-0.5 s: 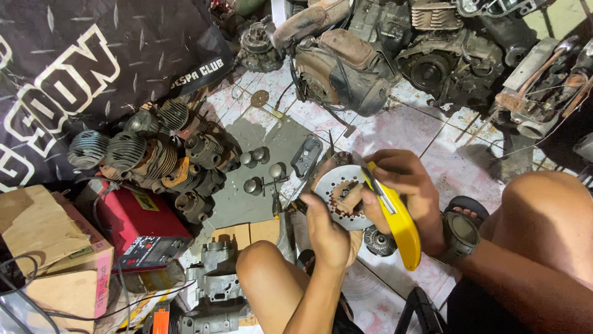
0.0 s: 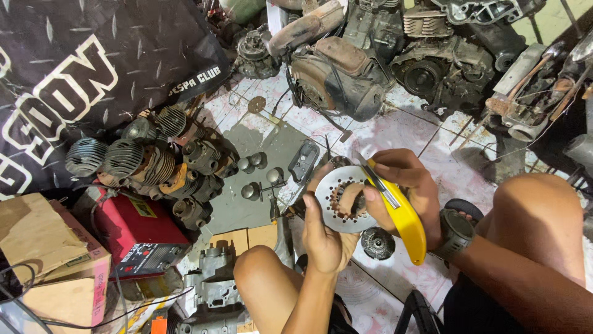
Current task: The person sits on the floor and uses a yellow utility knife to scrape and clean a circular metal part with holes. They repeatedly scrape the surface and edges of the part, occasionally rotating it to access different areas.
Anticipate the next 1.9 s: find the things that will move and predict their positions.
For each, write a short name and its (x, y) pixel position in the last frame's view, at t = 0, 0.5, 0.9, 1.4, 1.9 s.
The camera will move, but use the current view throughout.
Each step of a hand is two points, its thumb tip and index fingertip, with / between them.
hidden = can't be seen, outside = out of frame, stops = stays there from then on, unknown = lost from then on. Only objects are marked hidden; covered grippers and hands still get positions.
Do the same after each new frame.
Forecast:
yellow utility knife: (398, 210) (393, 214) (397, 205) (409, 190) (399, 175)
left hand: (304, 202)/(324, 172) (326, 192)/(323, 195) (347, 189)/(325, 192) (375, 194)/(330, 192) (316, 192)/(336, 196)
right hand: (366, 194)/(374, 174) (366, 204)/(374, 183) (367, 187)/(377, 172) (384, 169)/(391, 161) (372, 158)/(381, 150)

